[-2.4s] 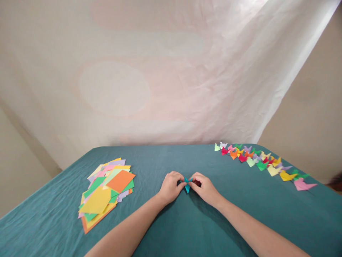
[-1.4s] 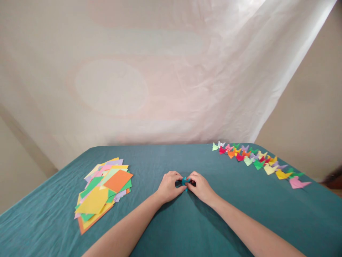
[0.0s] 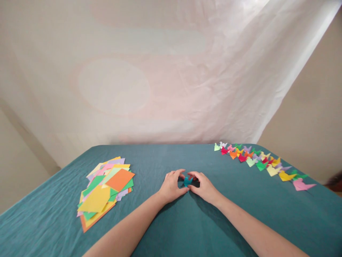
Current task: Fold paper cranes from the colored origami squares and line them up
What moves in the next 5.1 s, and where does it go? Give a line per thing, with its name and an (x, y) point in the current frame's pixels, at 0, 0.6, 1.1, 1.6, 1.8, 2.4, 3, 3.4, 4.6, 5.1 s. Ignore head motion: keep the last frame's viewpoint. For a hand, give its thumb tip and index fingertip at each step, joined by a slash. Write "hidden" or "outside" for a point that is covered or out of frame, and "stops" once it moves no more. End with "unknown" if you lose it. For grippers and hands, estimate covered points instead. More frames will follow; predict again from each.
teal paper crane: (187, 182) (187, 183) (187, 183) (189, 182) (188, 183) (186, 181) (188, 179) (190, 177) (297, 161) (289, 166)
left hand: (187, 190)/(186, 172) (189, 195)/(186, 171) (189, 194)/(186, 171) (184, 177)/(184, 173) (187, 184)/(186, 180) (184, 180)/(184, 182) (184, 179)/(184, 181) (184, 177)/(185, 175) (179, 175)/(184, 173) (182, 174)/(184, 173)
right hand: (191, 187)/(188, 175) (191, 188)/(189, 173) (190, 186)/(189, 173) (194, 183)/(189, 177) (192, 183)/(190, 182) (191, 179)/(189, 177) (192, 176)/(190, 175) (196, 173)/(194, 174) (307, 158)/(308, 160) (301, 160)/(303, 158)

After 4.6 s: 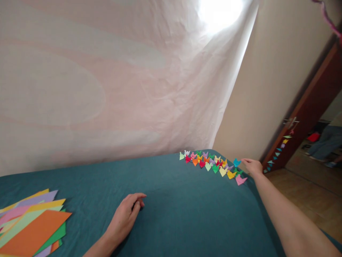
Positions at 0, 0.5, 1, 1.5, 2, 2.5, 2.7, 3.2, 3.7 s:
teal paper crane: (237, 163) (233, 167) stops
orange origami square: (35, 233) (35, 233) (35, 233) (35, 233) (35, 233) (35, 233) (35, 233) (46, 234) (39, 236)
left hand: (140, 202)/(146, 197) (142, 200)/(147, 197) (143, 202)/(147, 198) (142, 203)/(147, 200) (128, 210)/(130, 199) (57, 231)/(44, 225) (52, 235)/(43, 227) (45, 234)/(44, 227) (43, 233)/(44, 227)
right hand: (242, 159)/(242, 161) (239, 161)/(240, 160) (228, 152)/(227, 149) (155, 231)/(147, 229) (149, 236)/(141, 240) (149, 235)/(142, 235) stops

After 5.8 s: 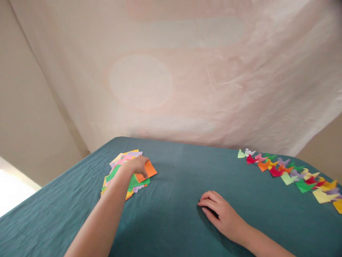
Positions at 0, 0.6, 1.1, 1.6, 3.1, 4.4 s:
orange origami square: (148, 171) (149, 172) (159, 170) (194, 184) (198, 183) (203, 178)
small stack of teal and yellow squares: hidden hidden hidden (186, 194) (189, 194) (144, 174)
left hand: (146, 178)/(150, 162) (144, 177)/(152, 157) (160, 165)/(164, 156) (194, 179)/(196, 175) (192, 187)/(196, 173) (166, 172)/(169, 152)
right hand: (206, 209)/(199, 208) (207, 209)/(198, 207) (204, 208)/(198, 206) (201, 192)/(202, 175) (209, 182)/(206, 185) (213, 179)/(210, 181)

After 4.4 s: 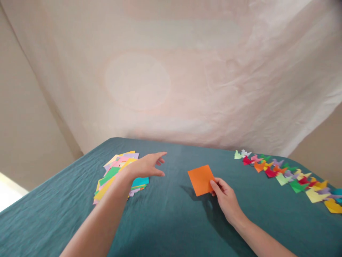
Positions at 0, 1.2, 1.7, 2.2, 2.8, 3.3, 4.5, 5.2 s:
orange origami square: (201, 180) (201, 194) (201, 193) (204, 191) (203, 194) (203, 192) (202, 192) (206, 193)
left hand: (163, 175)/(167, 154) (198, 204)/(200, 205) (195, 192)/(200, 189) (209, 221)/(209, 194) (202, 212)/(208, 201) (202, 209)/(208, 199) (207, 220)/(208, 199) (207, 218)/(209, 199)
right hand: (212, 181)/(209, 183) (208, 211)/(204, 209) (210, 195)/(209, 204) (208, 192)/(208, 197) (210, 195)/(211, 198) (209, 192)/(210, 196) (209, 191)/(210, 193) (224, 202)/(214, 197)

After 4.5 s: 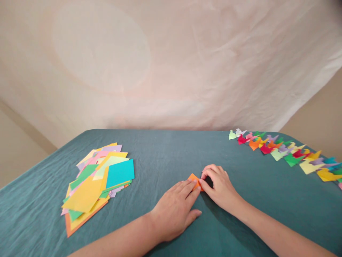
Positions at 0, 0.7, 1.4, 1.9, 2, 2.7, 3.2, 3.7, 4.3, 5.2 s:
left hand: (202, 215)/(202, 189) (201, 213)/(203, 190) (202, 209)/(205, 189) (204, 211)/(205, 190) (204, 211)/(205, 190) (204, 212)/(202, 190) (205, 214)/(202, 190) (206, 217)/(205, 193) (206, 219)/(207, 192) (194, 212)/(195, 193)
right hand: (203, 180)/(204, 181) (220, 191)/(209, 186) (215, 198)/(205, 189) (215, 197)/(204, 190) (215, 198)/(203, 190) (215, 200)/(201, 190) (229, 199)/(211, 194) (229, 191)/(209, 183) (209, 196)/(203, 195) (209, 196)/(204, 195)

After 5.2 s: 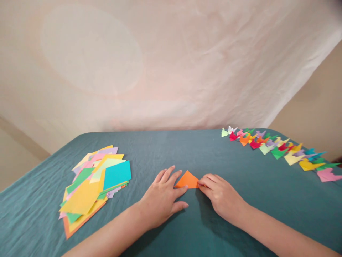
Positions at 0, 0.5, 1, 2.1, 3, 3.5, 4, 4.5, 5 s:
orange origami square: (188, 181) (187, 182) (187, 182) (194, 175) (195, 177) (194, 177) (194, 180) (194, 179) (192, 178)
left hand: (188, 206)/(189, 189) (179, 207)/(179, 191) (172, 188)/(171, 189) (180, 178)/(182, 176) (182, 177)/(183, 176) (188, 196)/(193, 179) (188, 194)/(192, 179) (187, 191)/(191, 176) (182, 184)/(188, 170)
right hand: (202, 191)/(198, 190) (203, 190)/(198, 191) (202, 190)/(198, 191) (204, 179)/(204, 188) (203, 178)/(209, 189) (201, 180)/(208, 190) (201, 179)/(206, 190) (204, 177)/(205, 189) (202, 179)/(198, 173)

